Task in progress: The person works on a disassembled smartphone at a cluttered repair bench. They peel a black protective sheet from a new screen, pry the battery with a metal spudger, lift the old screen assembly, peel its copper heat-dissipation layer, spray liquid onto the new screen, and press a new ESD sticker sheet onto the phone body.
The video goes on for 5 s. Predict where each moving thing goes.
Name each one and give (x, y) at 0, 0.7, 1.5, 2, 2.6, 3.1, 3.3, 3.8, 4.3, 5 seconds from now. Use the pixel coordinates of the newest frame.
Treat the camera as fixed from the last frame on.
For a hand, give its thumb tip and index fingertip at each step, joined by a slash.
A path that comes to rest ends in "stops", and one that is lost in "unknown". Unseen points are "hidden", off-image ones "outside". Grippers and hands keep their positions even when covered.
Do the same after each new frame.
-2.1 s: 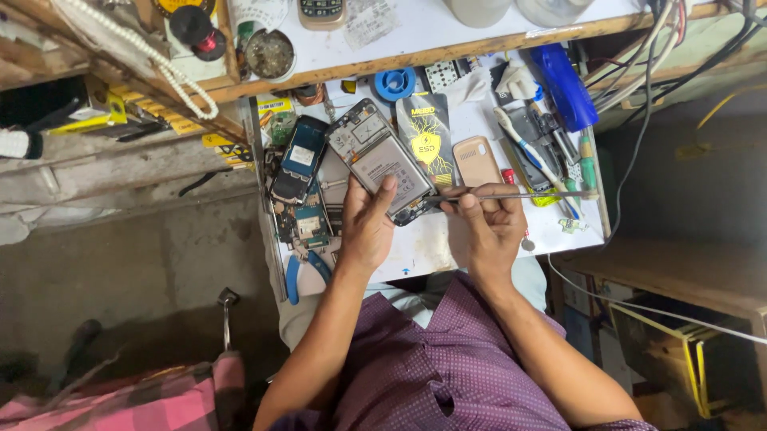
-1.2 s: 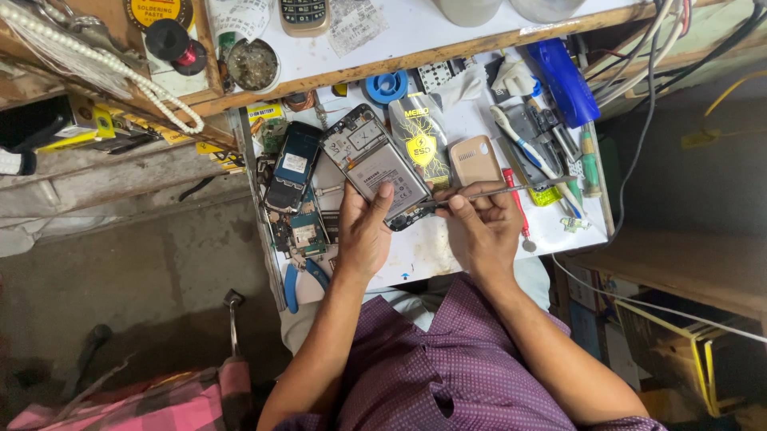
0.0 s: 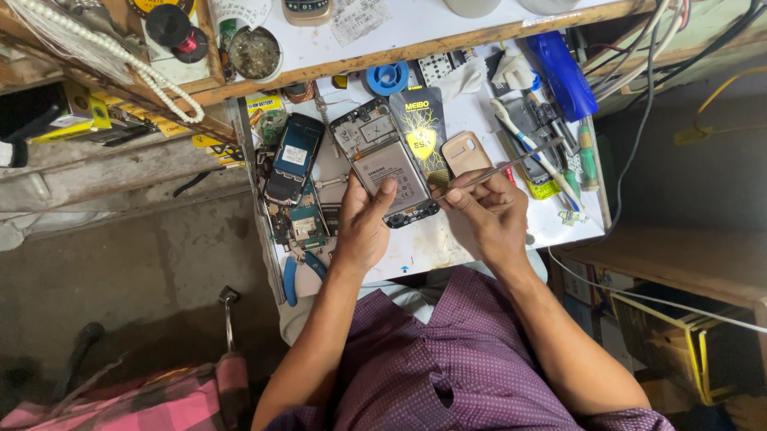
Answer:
disassembled smartphone body with battery: (383, 164) (379, 158) (388, 159) (392, 157) stops
long metal spudger: (496, 170) (543, 210) (540, 189) (514, 194) (508, 189) (512, 192) (507, 189) (500, 191) (512, 196) (512, 203)
left hand: (390, 182)/(387, 152) (384, 179)/(383, 148) (398, 184)/(392, 152) (398, 183)/(397, 150) (402, 183)/(398, 149) (403, 181)/(400, 150) (405, 181)/(402, 152) (403, 181)/(402, 151) (403, 180)/(404, 151) (405, 177)/(399, 144)
right hand: (452, 190)/(454, 184) (502, 218)/(501, 215) (479, 199)/(479, 194) (459, 201)/(465, 194) (453, 195)/(469, 192) (454, 197)/(472, 192) (454, 197)/(469, 190) (450, 199)/(460, 193) (453, 199)/(467, 196) (456, 200)/(471, 197)

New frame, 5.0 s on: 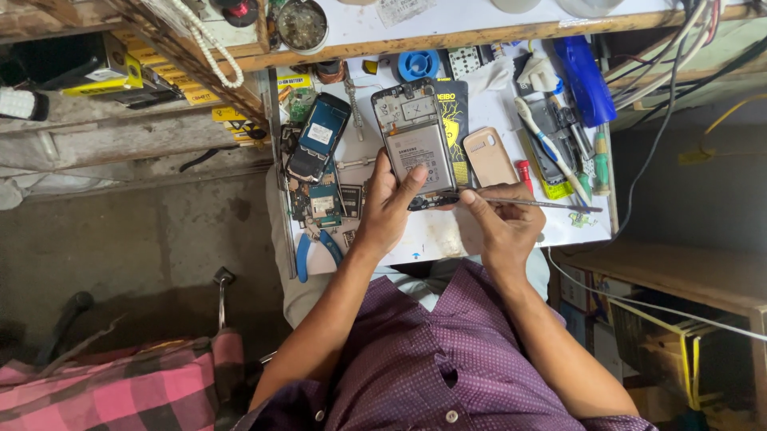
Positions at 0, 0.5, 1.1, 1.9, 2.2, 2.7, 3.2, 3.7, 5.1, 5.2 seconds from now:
long metal spudger: (523, 202) (521, 202) (518, 186) (518, 184) (519, 185) (523, 179) (522, 184) (525, 187) stops

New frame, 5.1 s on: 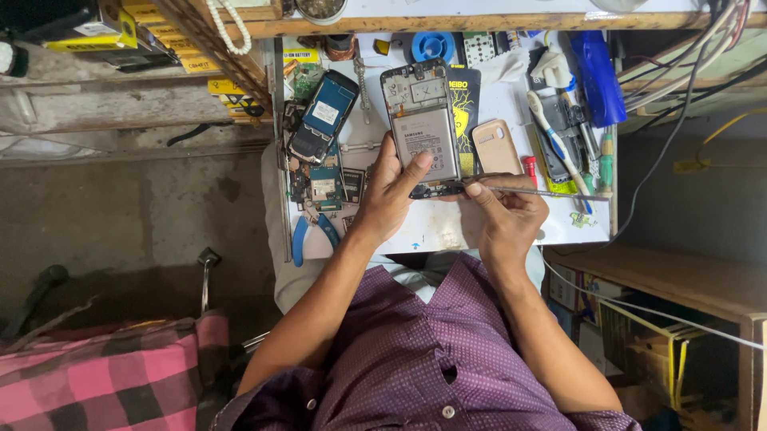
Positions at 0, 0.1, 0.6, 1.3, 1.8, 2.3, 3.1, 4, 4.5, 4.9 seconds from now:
disassembled smartphone body with battery: (422, 129) (422, 129) (422, 129) (429, 132) (437, 133) (442, 135) (439, 132) (431, 130) (433, 131) (433, 140)
long metal spudger: (525, 192) (524, 188) (518, 184) (522, 190) (523, 192) (525, 196) (524, 205) (521, 218) (523, 201) (515, 201)
left hand: (427, 152)/(428, 122) (428, 152)/(429, 122) (430, 150)/(431, 120) (437, 178)/(424, 112) (442, 178)/(421, 110) (432, 173)/(416, 121) (429, 170)/(412, 119) (426, 169)/(405, 122) (425, 171)/(408, 123) (422, 179)/(404, 130)
right hand: (472, 183)/(483, 180) (473, 183)/(483, 180) (470, 185)/(479, 181) (471, 191)/(480, 188) (472, 191)/(481, 188) (477, 191)/(485, 189) (475, 196)/(485, 194) (471, 201)/(483, 198) (471, 196)/(481, 193) (465, 201)/(474, 198)

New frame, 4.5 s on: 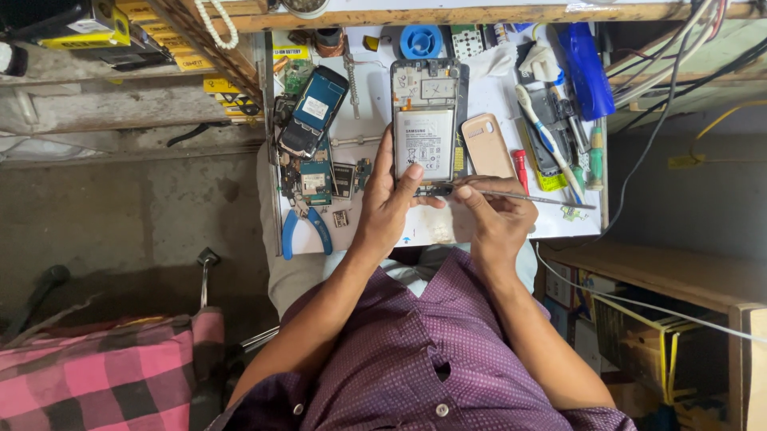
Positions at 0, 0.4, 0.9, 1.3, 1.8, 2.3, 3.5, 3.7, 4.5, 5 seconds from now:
disassembled smartphone body with battery: (424, 127) (425, 136) stops
long metal spudger: (514, 196) (506, 196) (508, 213) (505, 216) (503, 201) (501, 200) (507, 205) (509, 204) (516, 205) (527, 193)
left hand: (415, 166)/(399, 120) (413, 174)/(396, 126) (417, 194)/(394, 128) (415, 194)/(401, 129) (416, 185)/(415, 137) (413, 167)/(422, 147) (420, 198)/(421, 151) (420, 203)/(422, 153) (428, 199)/(421, 152) (429, 198)/(420, 149)
right hand: (463, 192)/(473, 189) (457, 197)/(466, 193) (457, 206)/(462, 205) (453, 209)/(461, 208) (451, 201)/(458, 196) (450, 202)/(458, 196) (458, 205)/(465, 201) (458, 204)/(468, 199) (462, 200)/(470, 196) (473, 190)/(483, 190)

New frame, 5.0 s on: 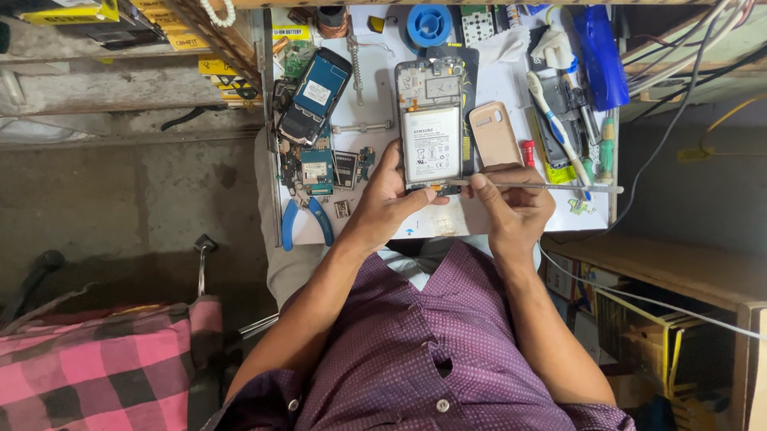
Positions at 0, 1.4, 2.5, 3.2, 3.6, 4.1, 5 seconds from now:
disassembled smartphone body with battery: (431, 127) (425, 131) (425, 134) (401, 127) (399, 137) (405, 129) (392, 166)
long metal spudger: (533, 186) (474, 178) (473, 182) (483, 189) hidden hidden hidden
black phone screen with copper backing: hidden hidden hidden hidden hidden (410, 128) (392, 166)
left hand: (432, 189)/(424, 138) (431, 193)/(419, 137) (424, 189)/(421, 142) (395, 161)/(404, 138) (389, 166)/(401, 144) (423, 175)/(410, 113) (363, 168)/(415, 158)
right hand: (478, 181)/(489, 181) (450, 189)/(452, 180) (444, 190)/(453, 185) (476, 181)/(470, 155) (461, 164)/(466, 140) (412, 208)/(428, 152) (434, 145)/(452, 100)

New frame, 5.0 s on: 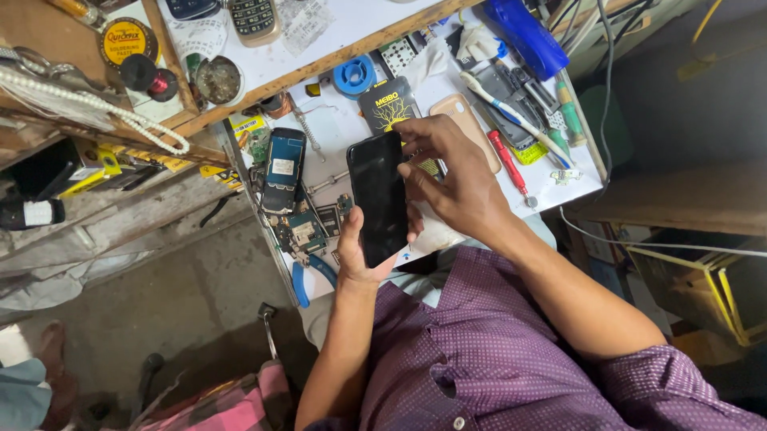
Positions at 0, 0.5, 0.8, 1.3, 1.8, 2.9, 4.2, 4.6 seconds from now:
disassembled smartphone body with battery: (379, 199) (381, 200) (381, 199) (383, 200) (389, 201) (392, 203) (365, 209) (354, 213)
black phone screen with copper backing: (379, 199) (381, 200) (381, 199) (383, 200) (390, 201) (399, 203) (439, 200) (445, 198)
left hand: (351, 211)/(399, 183) (354, 209)/(405, 179) (353, 205)/(404, 179) (357, 205)/(407, 180) (360, 208)/(409, 181) (412, 248)/(393, 173) (387, 259)/(355, 173) (376, 263)/(346, 170)
right hand: (403, 170)/(401, 127) (407, 159)/(405, 112) (405, 160)/(403, 111) (411, 159)/(403, 111) (400, 151)/(399, 127) (406, 259)/(403, 167) (423, 257)/(420, 176) (424, 254)/(418, 185)

